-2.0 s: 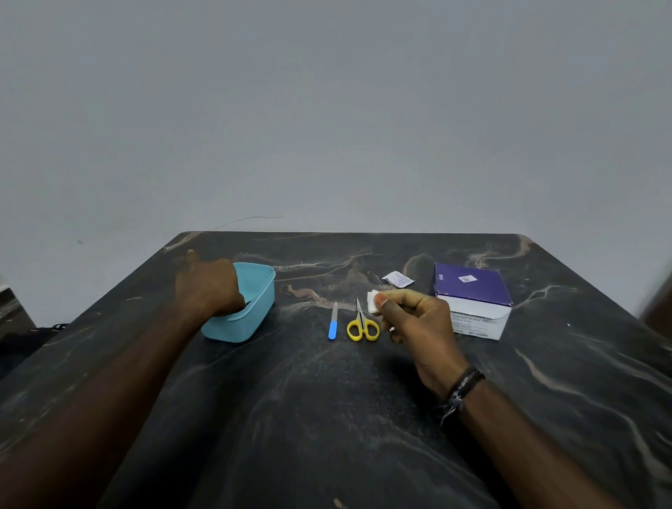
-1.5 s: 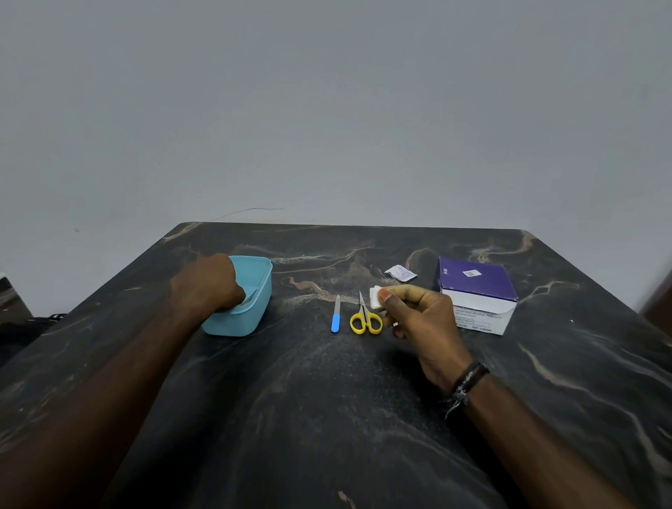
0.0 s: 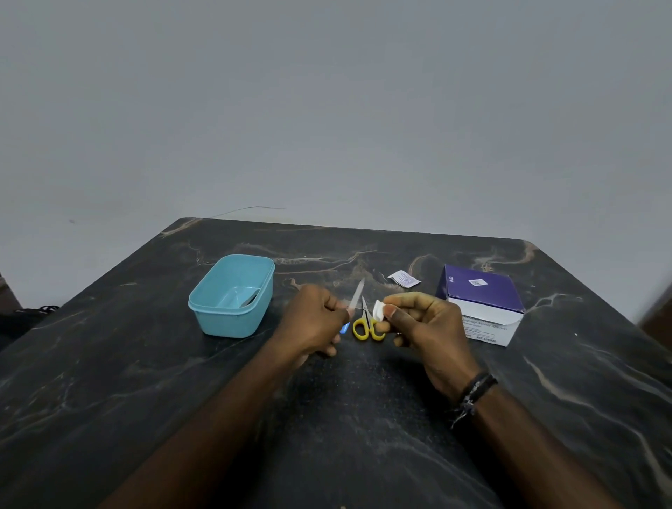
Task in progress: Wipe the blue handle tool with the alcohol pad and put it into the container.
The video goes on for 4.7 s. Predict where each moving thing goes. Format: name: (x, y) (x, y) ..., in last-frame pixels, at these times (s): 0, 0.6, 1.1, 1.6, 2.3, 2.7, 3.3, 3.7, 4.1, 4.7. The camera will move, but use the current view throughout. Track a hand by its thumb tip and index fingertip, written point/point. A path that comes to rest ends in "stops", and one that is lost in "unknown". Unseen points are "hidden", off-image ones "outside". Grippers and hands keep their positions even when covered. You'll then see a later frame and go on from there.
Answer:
white alcohol pad: (379, 311) (388, 302) (382, 306) (378, 319) (387, 315) (385, 314) (390, 308) (403, 300) (398, 301) (406, 298)
blue-handled nail file: (352, 306) (371, 313) (374, 326) (378, 325) (383, 324) (380, 327) (386, 319) (391, 319) stops
left hand: (348, 309)/(346, 319) (370, 319)/(367, 325) (375, 325)/(372, 331) (375, 331)/(371, 331) (374, 339)/(376, 332) (372, 339)/(374, 334) (375, 339)/(376, 330) (380, 342)/(379, 332) stops
right hand: (386, 307)/(383, 305) (396, 299)/(395, 295) (391, 307)/(389, 303) (377, 317)/(383, 315) (390, 308)/(395, 306) (379, 316)/(385, 307) (383, 311)/(393, 294) (394, 301)/(406, 287) (392, 304)/(392, 300) (405, 295)/(399, 294)

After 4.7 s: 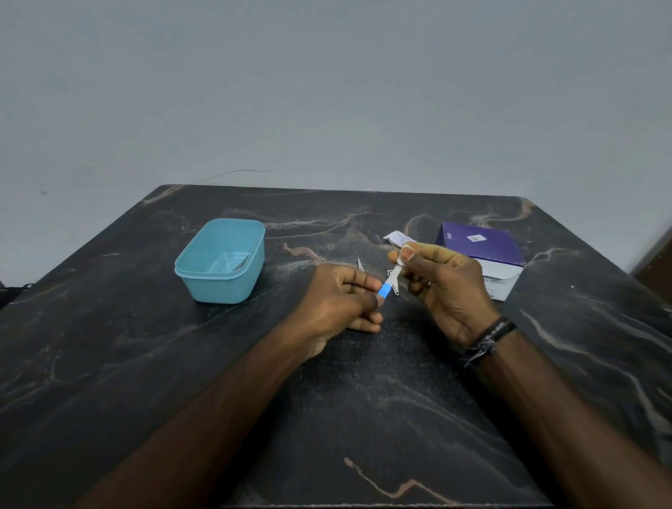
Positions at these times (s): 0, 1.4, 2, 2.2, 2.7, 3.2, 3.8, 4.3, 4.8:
white alcohol pad: (404, 255) (396, 256) (398, 255) (401, 258) (393, 266) (391, 263) (406, 254) (407, 255) (410, 249)
left hand: (380, 302)/(378, 293) (378, 300)/(377, 292) (379, 300)/(379, 291) (381, 303)/(379, 295) (379, 300)/(379, 293) (384, 295)/(379, 292) (388, 305)/(383, 298) (386, 305)/(383, 298) (364, 284)/(367, 278)
right hand: (403, 253)/(397, 252) (391, 257)/(381, 259) (392, 259)/(386, 252) (392, 266)/(387, 253) (392, 253)/(381, 260) (385, 260)/(375, 264) (407, 246)/(394, 249) (408, 247)/(395, 254) (411, 243)/(403, 251)

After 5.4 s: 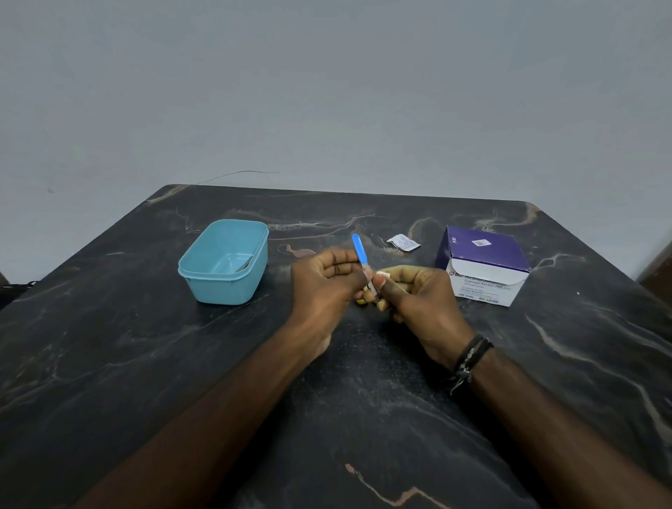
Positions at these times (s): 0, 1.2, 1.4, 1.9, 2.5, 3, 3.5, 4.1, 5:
white alcohol pad: (383, 276) (386, 268) (384, 269) (393, 267) (403, 256) (392, 262) (387, 270) (385, 271) (374, 284)
blue-handled nail file: (365, 265) (382, 275) (382, 278) (389, 286) (392, 286) (387, 282) (385, 280) (385, 281) (357, 259)
left hand: (370, 273)/(363, 257) (382, 280)/(372, 262) (383, 282)/(369, 259) (391, 288)/(375, 262) (390, 291)/(377, 270) (388, 286)/(374, 265) (384, 287)/(371, 265) (384, 287)/(371, 266) (359, 249)/(339, 239)
right hand: (375, 275)/(369, 283) (387, 261)/(373, 266) (384, 264)/(375, 275) (396, 254)/(385, 271) (401, 250)/(396, 273) (392, 255)/(387, 278) (385, 263)/(382, 288) (384, 264)/(382, 287) (367, 280)/(363, 293)

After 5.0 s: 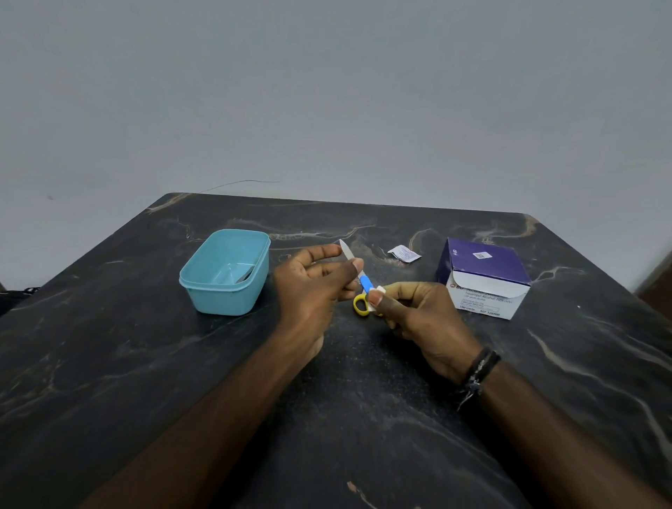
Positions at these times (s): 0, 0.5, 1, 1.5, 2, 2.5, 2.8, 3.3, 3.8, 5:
white alcohol pad: (376, 296) (374, 297) (370, 296) (364, 315) (371, 294) (409, 266) (408, 266) (395, 269) (418, 260) (402, 268)
blue-handled nail file: (359, 271) (359, 274) (369, 286) (363, 283) (367, 283) (381, 270) (394, 280) (401, 266) (364, 249) hidden
left hand: (361, 261)/(341, 250) (362, 263)/(350, 256) (370, 276)/(364, 265) (365, 267)/(360, 257) (367, 269)/(361, 260) (369, 269)/(361, 271) (390, 289)/(380, 295) (388, 278)/(379, 284) (353, 252)/(343, 250) (236, 271)/(220, 251)
right hand: (369, 292)/(364, 305) (369, 292)/(366, 306) (366, 293)/(363, 307) (359, 309)/(361, 323) (367, 294)/(363, 308) (409, 259)/(401, 282) (406, 261)/(396, 280) (396, 263)/(389, 283) (416, 256)/(407, 266) (402, 262)/(394, 273)

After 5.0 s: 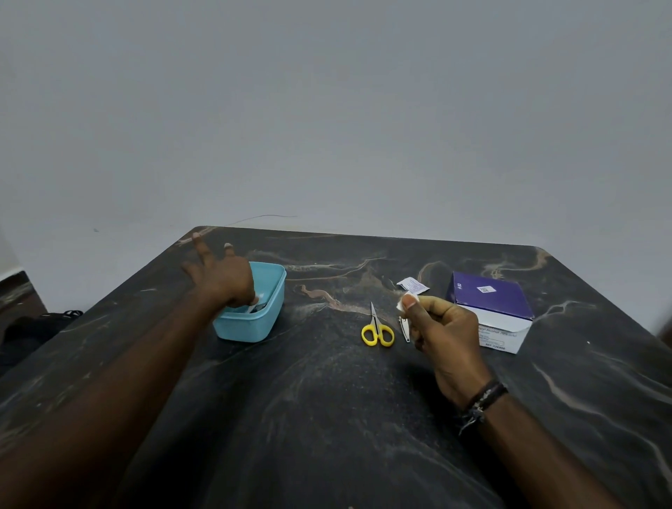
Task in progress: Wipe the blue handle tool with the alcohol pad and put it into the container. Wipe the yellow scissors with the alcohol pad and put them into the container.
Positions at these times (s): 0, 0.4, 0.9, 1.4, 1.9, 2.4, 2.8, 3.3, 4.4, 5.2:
white alcohol pad: (405, 301) (408, 299) (409, 300) (406, 302) (393, 313) (406, 302) (393, 308) (385, 315) (383, 323) (381, 321)
yellow scissors: (376, 325) (376, 325) (376, 325) (380, 327) (378, 296) (370, 288) (360, 293) (356, 301) (351, 307) (342, 298)
left hand: (255, 300)/(241, 281) (276, 256)/(272, 255) (371, 326)/(360, 323) (364, 326)/(355, 319) (367, 303)/(366, 308) (333, 279)/(333, 267) (317, 266)/(325, 274) (336, 280)/(352, 287) (342, 279)/(350, 284) (345, 285)/(344, 278)
right hand: (406, 295)/(398, 305) (409, 293)/(400, 301) (411, 293)/(401, 303) (409, 295)/(400, 304) (391, 307)/(384, 319) (405, 298)/(394, 304) (390, 303)/(382, 317) (383, 310)/(374, 325) (380, 324)/(372, 329) (381, 317)/(371, 325)

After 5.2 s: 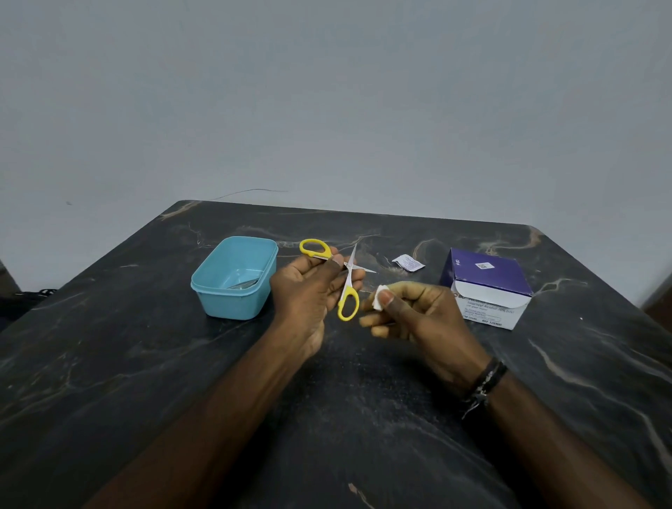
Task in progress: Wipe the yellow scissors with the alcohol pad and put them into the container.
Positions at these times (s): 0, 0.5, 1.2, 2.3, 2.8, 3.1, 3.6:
white alcohol pad: (380, 297) (404, 281) (396, 281) (387, 303) (385, 308) (390, 301) (380, 312)
yellow scissors: (348, 268) (365, 281) (370, 284) (370, 294) stops
left hand: (342, 260)/(341, 253) (368, 282)/(366, 272) (373, 287)/(367, 275) (373, 296)/(368, 285) stops
right hand: (380, 293)/(370, 302) (403, 277)/(398, 277) (394, 285)/(390, 280) (388, 301)/(384, 296) (386, 302)/(382, 298) (392, 295)/(387, 292) (379, 311)/(377, 306)

